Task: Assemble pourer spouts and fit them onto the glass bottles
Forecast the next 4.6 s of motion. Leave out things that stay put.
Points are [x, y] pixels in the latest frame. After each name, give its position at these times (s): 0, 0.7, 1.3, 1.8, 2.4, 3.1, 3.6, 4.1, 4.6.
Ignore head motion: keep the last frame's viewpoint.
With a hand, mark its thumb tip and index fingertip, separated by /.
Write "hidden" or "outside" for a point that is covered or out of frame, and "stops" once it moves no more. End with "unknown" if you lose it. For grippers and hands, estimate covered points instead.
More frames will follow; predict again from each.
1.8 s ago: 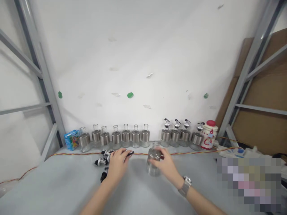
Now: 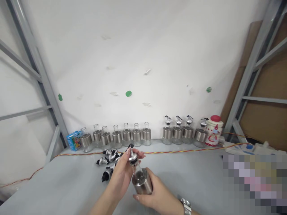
glass bottle with steel sleeve: [142, 182] [140, 184] [141, 185] [138, 173] [134, 180] [132, 184] [133, 183] [137, 162] [140, 162]
chrome and black pourer spout: [133, 156] [133, 160] [139, 163] [137, 153] [134, 157] [132, 160] [133, 159] [137, 146] [140, 146]
left hand: [129, 149]/[137, 152] [136, 155]/[136, 156] [142, 162]/[144, 165] [135, 154]/[138, 145] [130, 155]/[134, 151] [127, 157]/[132, 154] [130, 160]/[132, 154] [140, 160]/[135, 148] [136, 159]/[133, 147]
right hand: [137, 198]/[140, 181] [135, 203]/[135, 166] [134, 203]/[138, 158] [153, 160]/[149, 148] [137, 153]/[133, 150] [134, 154]/[127, 153] [137, 159]/[133, 151] [153, 155]/[152, 143] [139, 164]/[144, 147]

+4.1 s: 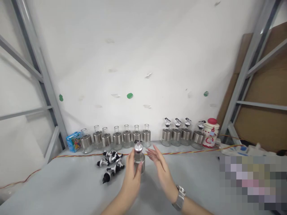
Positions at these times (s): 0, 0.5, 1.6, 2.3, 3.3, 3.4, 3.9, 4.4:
glass bottle with steel sleeve: [140, 162] [143, 162] [156, 136] stops
glass bottle with steel sleeve: [147, 137] [147, 137] [147, 137] [155, 146] [154, 177] [156, 167] [155, 173] [154, 175]
chrome and black pourer spout: [139, 147] [142, 147] [157, 124] stops
chrome and black pourer spout: [118, 166] [118, 166] [119, 163] [129, 158] [130, 156] [131, 155] [137, 158] [133, 161]
chrome and black pourer spout: [108, 176] [108, 176] [105, 177] hidden [144, 167] [148, 158] stops
left hand: [142, 161]/[137, 150] [138, 160]/[135, 148] [115, 170]/[120, 165] [129, 171]/[132, 157] [131, 150]/[133, 152] [129, 149]/[132, 150] [134, 152]/[140, 154] [141, 161]/[140, 148]
right hand: [154, 156]/[153, 144] [140, 165]/[145, 148] [148, 137]/[151, 132] [152, 146]/[158, 139] [153, 169]/[151, 164] [154, 164]/[153, 158] [157, 186]/[154, 176] [158, 186]/[152, 176]

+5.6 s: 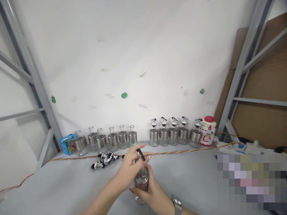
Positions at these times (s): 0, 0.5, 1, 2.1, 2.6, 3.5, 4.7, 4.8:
glass bottle with steel sleeve: [142, 180] [140, 178] [135, 178] [137, 183] [135, 178] [132, 179] [135, 181] [136, 181]
chrome and black pourer spout: [141, 158] [140, 157] [134, 154] [136, 160] [134, 156] [132, 156] [134, 158] [135, 158]
small black spout lever cap: [140, 153] [151, 159] [163, 174] [163, 174] [163, 174] [164, 164] [165, 161] [165, 159]
left hand: [149, 156]/[153, 157] [142, 159]/[147, 154] [137, 153]/[140, 150] [137, 163]/[140, 161] [136, 157]/[138, 151] [133, 156]/[138, 155] [136, 162]/[139, 155] [136, 160]/[139, 153]
right hand: [134, 188]/[139, 164] [137, 188]/[138, 163] [162, 155]/[166, 158] [135, 169]/[134, 155] [162, 173]/[159, 162] [164, 162]/[162, 152] [163, 157]/[167, 158] [164, 157]/[167, 155]

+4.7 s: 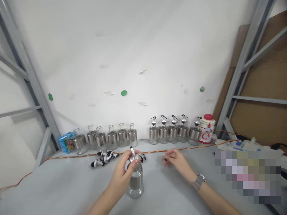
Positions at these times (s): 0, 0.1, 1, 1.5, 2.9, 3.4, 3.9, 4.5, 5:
glass bottle with steel sleeve: [135, 179] [137, 179] [134, 183] [131, 186] [130, 189] [131, 189] [131, 189] [131, 189] [128, 192]
chrome and black pourer spout: [134, 156] [135, 156] [134, 158] [132, 160] [132, 161] [133, 161] [134, 161] [133, 162] [131, 163]
small black spout lever cap: [165, 159] [166, 157] [130, 155] [116, 163] [118, 160] [120, 158] [121, 158] [120, 159] [119, 159]
left hand: [136, 159]/[139, 153] [136, 158]/[140, 151] [137, 164]/[139, 156] [135, 161]/[139, 159] [133, 157]/[139, 158] [132, 158]/[139, 161] [131, 159]/[139, 156] [129, 157]/[139, 156] [127, 155]/[137, 165]
right hand: [163, 155]/[167, 155] [164, 154]/[167, 153] [139, 151]/[141, 147] [127, 149]/[131, 142] [124, 149]/[124, 143] [127, 147]/[124, 140] [127, 148]/[126, 141] [128, 150]/[126, 141] [128, 149]/[136, 156]

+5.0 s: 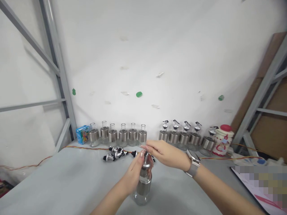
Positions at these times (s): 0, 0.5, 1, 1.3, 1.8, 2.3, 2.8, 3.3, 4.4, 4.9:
glass bottle with steel sleeve: [143, 187] [142, 192] [142, 193] [143, 192] [145, 190] [145, 190] [153, 177] [155, 139] stops
glass bottle with steel sleeve: [143, 137] [143, 137] [143, 137] [143, 137] [143, 137] [143, 137] [143, 137] [143, 137] [142, 137] [139, 177]
chrome and black pourer spout: [146, 161] [146, 164] [147, 165] [147, 164] [148, 164] [148, 163] [154, 154] [156, 127] stops
chrome and black pourer spout: [135, 153] [135, 153] [135, 153] [135, 153] [135, 153] [135, 153] [135, 153] [135, 153] [129, 144] [133, 141]
small black spout lever cap: [146, 153] [144, 159] hidden hidden hidden [148, 154] [152, 147] [155, 122] stops
left hand: [143, 152]/[151, 164] [138, 151]/[152, 166] [146, 159]/[153, 166] [145, 158]/[152, 167] [147, 157]/[154, 164] [145, 155]/[152, 166] [148, 163]/[150, 149] [129, 147]/[129, 140] [131, 143]/[132, 142] [130, 140]/[136, 138]
right hand: [145, 147]/[151, 155] [146, 149]/[153, 159] [147, 151]/[152, 161] [146, 151]/[151, 161] [148, 150]/[150, 157] [149, 147]/[152, 152] [150, 182]/[150, 158] [151, 137]/[161, 126] [140, 137]/[147, 128] [139, 189]/[139, 165]

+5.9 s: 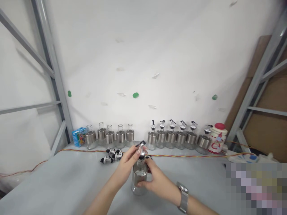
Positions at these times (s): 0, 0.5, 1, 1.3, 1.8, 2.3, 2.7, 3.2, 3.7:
glass bottle with steel sleeve: [140, 176] [143, 182] [146, 182] [148, 182] [145, 169] [146, 173] stops
chrome and black pourer spout: [142, 151] [143, 154] [145, 157] [145, 159] [144, 152] [143, 152] [143, 155] [146, 153] [144, 151]
left hand: [141, 151]/[146, 147] [142, 154]/[145, 146] [144, 159]/[145, 149] [143, 162]/[144, 151] [147, 163]/[142, 146] [144, 159]/[142, 150] [146, 161]/[145, 149] [140, 156]/[145, 145] [138, 151]/[146, 146]
right hand: [139, 186]/[139, 162] [146, 151]/[140, 139] [144, 151]/[139, 152] [145, 151]/[139, 150] [157, 158]/[153, 145] [141, 176]/[141, 158] [143, 188]/[136, 157] [147, 171]/[143, 149] [140, 157]/[137, 152]

